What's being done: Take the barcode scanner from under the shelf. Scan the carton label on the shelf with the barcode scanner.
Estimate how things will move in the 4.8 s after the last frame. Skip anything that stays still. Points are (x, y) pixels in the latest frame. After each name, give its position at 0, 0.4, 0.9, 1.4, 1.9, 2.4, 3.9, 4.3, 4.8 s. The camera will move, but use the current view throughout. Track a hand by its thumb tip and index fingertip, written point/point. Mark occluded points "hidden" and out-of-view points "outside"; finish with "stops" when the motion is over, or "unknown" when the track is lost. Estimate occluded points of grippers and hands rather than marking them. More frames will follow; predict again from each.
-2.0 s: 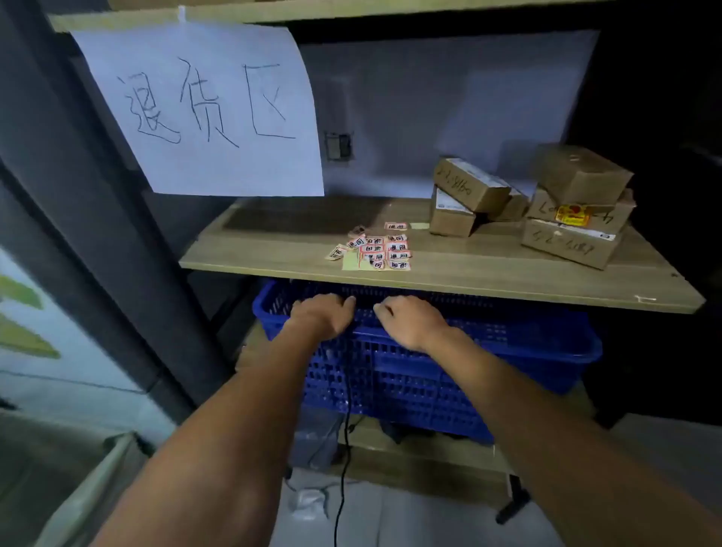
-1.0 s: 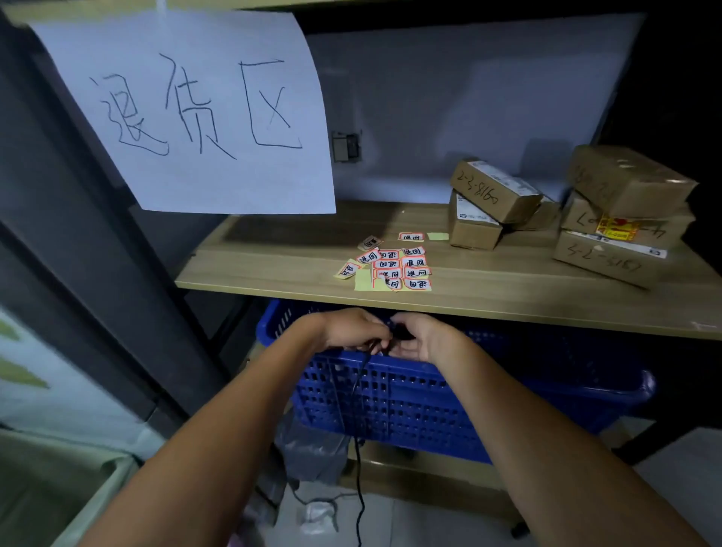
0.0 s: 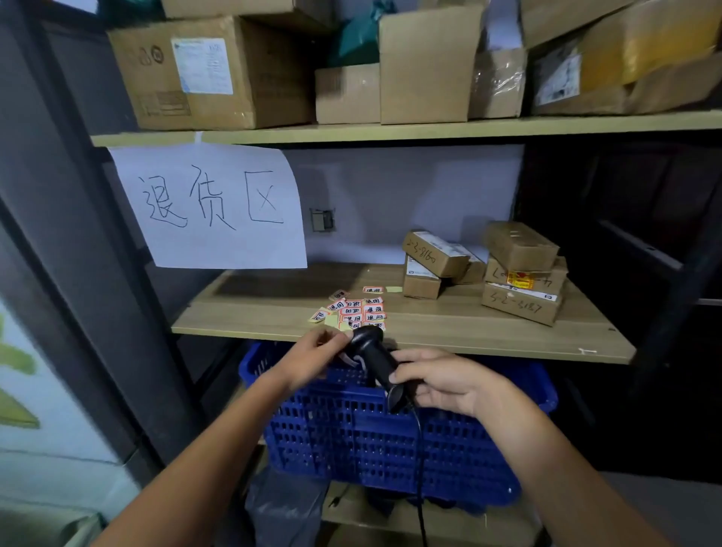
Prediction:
black barcode scanner: (377, 361) (434, 323) (468, 234) (459, 233) (442, 254) (447, 250) (457, 280) (441, 257) (451, 252)
small labeled cardboard carton: (437, 254) (437, 254) (435, 255) (422, 231) (396, 246) (387, 237) (324, 270) (326, 256) (326, 256)
small labeled cardboard carton: (421, 279) (421, 279) (421, 279) (421, 279) (421, 279) (421, 279) (421, 279) (417, 267) (407, 247)
left hand: (349, 331)/(348, 341) (407, 289)/(419, 289) (417, 224)/(404, 226) (416, 224)/(403, 209) (392, 247)/(380, 230) (382, 242)/(371, 240) (330, 253)/(320, 262) (418, 263)/(418, 269) (402, 265)/(391, 242)
right hand: (389, 381)/(380, 362) (415, 323)/(407, 323) (452, 244)/(455, 244) (441, 243)/(447, 228) (425, 272)/(426, 262) (421, 256)/(429, 252) (438, 291)/(445, 279) (428, 263)/(426, 260) (433, 254)/(436, 245)

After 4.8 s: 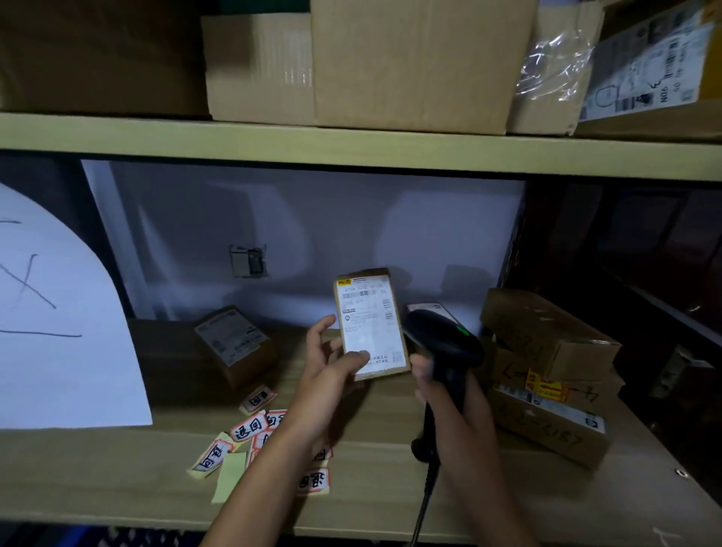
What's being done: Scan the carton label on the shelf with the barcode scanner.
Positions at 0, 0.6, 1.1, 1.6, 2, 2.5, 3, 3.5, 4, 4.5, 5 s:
black barcode scanner: (449, 363) (454, 403) (458, 405) (449, 394) (444, 395) (447, 398) (448, 409) (396, 419) (431, 419) (471, 343) (445, 336)
small labeled cardboard carton: (370, 324) (371, 323) (363, 325) (361, 329) (358, 334) (360, 335) (332, 324) (301, 347) (323, 348) (304, 338) (304, 338)
small labeled cardboard carton: (434, 314) (434, 314) (434, 314) (434, 314) (434, 314) (434, 314) (434, 314) (434, 314) (434, 314) (452, 305) (441, 300)
left hand: (362, 360)/(345, 318) (354, 349)/(353, 314) (348, 349)/(348, 318) (346, 355)/(346, 317) (345, 356)/(347, 321) (344, 359)/(346, 322) (324, 338)/(322, 324) (287, 339)/(290, 344) (318, 339)/(311, 327) (444, 328)/(437, 328) (431, 333)/(429, 340)
right hand: (417, 366)/(422, 344) (418, 435)/(423, 411) (422, 440)/(427, 418) (409, 422)/(422, 406) (404, 419)/(417, 402) (406, 429)/(418, 419) (411, 444)/(423, 406) (360, 452)/(367, 426) (396, 448)/(405, 424) (442, 356)/(445, 345) (428, 349)/(432, 358)

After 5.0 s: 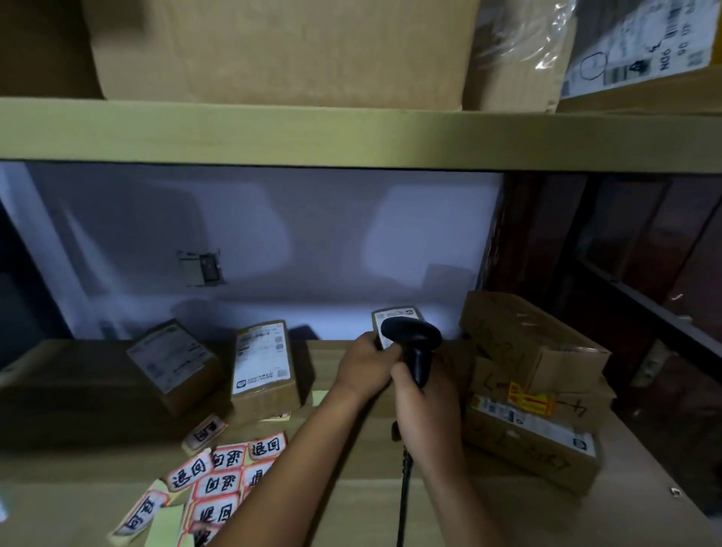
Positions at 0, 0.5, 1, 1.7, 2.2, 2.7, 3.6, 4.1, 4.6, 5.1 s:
black barcode scanner: (415, 352) (428, 363) (415, 401) (414, 396) (436, 387) (390, 412) (398, 423) (352, 439) (526, 426) (660, 408)
small labeled cardboard carton: (395, 329) (375, 322) (313, 335) (276, 352) (297, 416) (283, 366) (260, 345) (87, 442) (110, 444) (110, 444)
left hand: (403, 346)/(400, 353) (369, 353)/(367, 317) (314, 377)/(299, 336) (325, 388)/(296, 349) (278, 403)/(272, 376) (284, 399)/(263, 385) (249, 388)/(245, 372) (38, 453)/(55, 462) (264, 398)/(255, 367) (566, 356)/(546, 315)
right hand: (397, 368)/(400, 380) (398, 384)/(410, 345) (375, 430)/(378, 410) (371, 409)/(393, 369) (369, 412)/(395, 373) (339, 453)/(343, 437) (347, 459)/(353, 451) (306, 474)/(312, 469) (473, 442)/(484, 432) (601, 415)/(647, 371)

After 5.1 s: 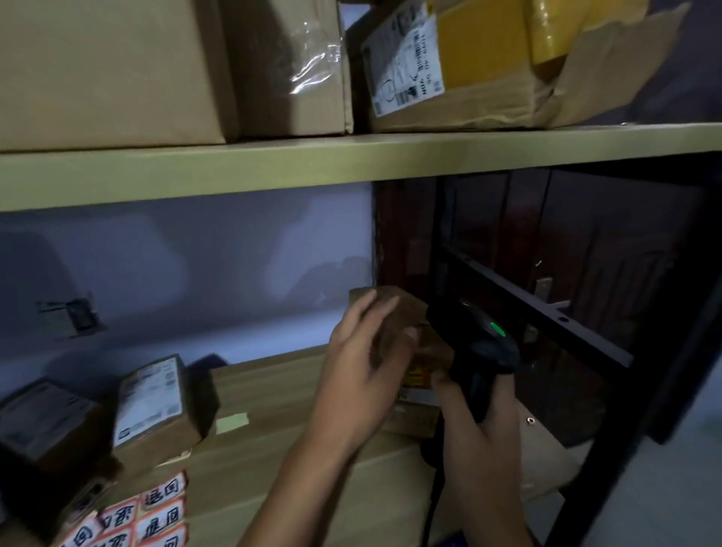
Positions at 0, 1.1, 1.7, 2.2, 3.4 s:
black barcode scanner: (476, 356) (350, 370) (322, 407) (300, 450) (434, 415)
small labeled cardboard carton: (397, 321) (201, 379) (251, 428) (252, 415) (252, 437)
left hand: (411, 330)/(401, 299) (175, 376)/(129, 358) (261, 453)/(247, 396) (253, 435)/(236, 396) (334, 391)/(326, 367)
right hand: (438, 373)/(466, 329) (303, 401)/(313, 378) (283, 431)/(293, 397) (266, 496)/(267, 464) (394, 428)/(420, 391)

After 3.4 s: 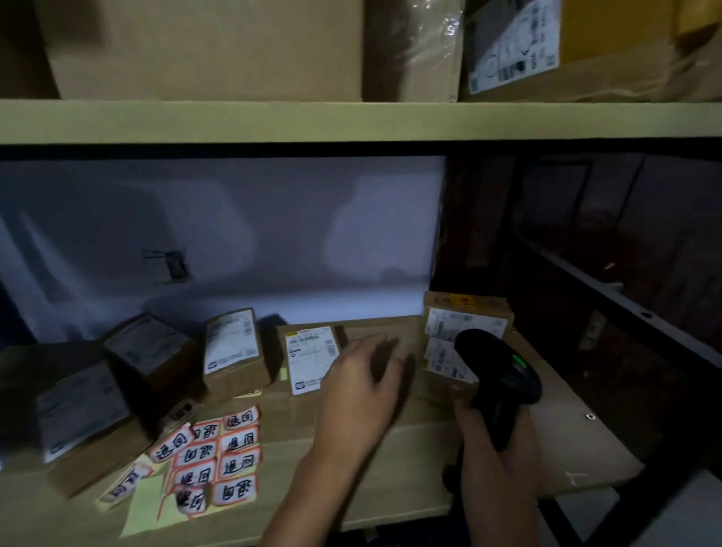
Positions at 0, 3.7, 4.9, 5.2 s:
black barcode scanner: (499, 387) (544, 383) (513, 396) (508, 399)
small carton with yellow sticker: (467, 317) (480, 316) (419, 314) (421, 318)
left hand: (398, 354)/(390, 332) (473, 326)/(462, 289) (415, 351)/(409, 331) (416, 352)/(410, 331)
right hand: (457, 393)/(485, 363) (511, 404)/(520, 385) (457, 420)/(468, 419) unknown

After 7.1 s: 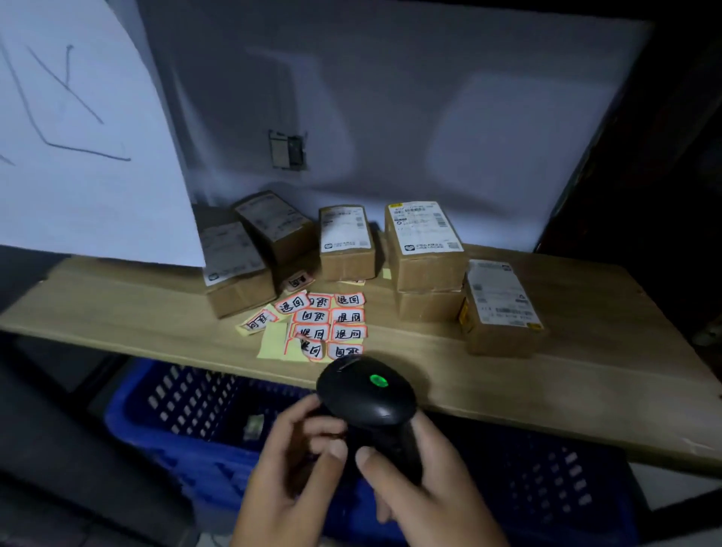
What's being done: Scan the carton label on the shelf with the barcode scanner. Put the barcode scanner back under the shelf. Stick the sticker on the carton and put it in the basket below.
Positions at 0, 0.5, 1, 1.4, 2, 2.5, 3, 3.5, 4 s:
black barcode scanner: (375, 412) (277, 417) (244, 414) (249, 418) hidden hidden hidden hidden hidden
red-bordered white sticker: (311, 348) (311, 348) (311, 348) (311, 348) (311, 348) (310, 341) (428, 349) (531, 351) (520, 335)
left hand: (363, 457)/(336, 398) (260, 441)/(250, 409) (237, 424)/(241, 409) (234, 419)/(240, 410) (310, 354)/(289, 349) (314, 340)/(307, 347) (439, 352)/(436, 354) (524, 354)/(523, 355) (506, 337)/(510, 332)
right hand: (357, 461)/(354, 406) (269, 446)/(287, 447) (243, 416)/(235, 413) (244, 398)/(244, 407) (384, 368)/(374, 346) (353, 361)/(335, 351) (440, 355)/(438, 346) (545, 355)/(556, 326) (529, 334)/(546, 321)

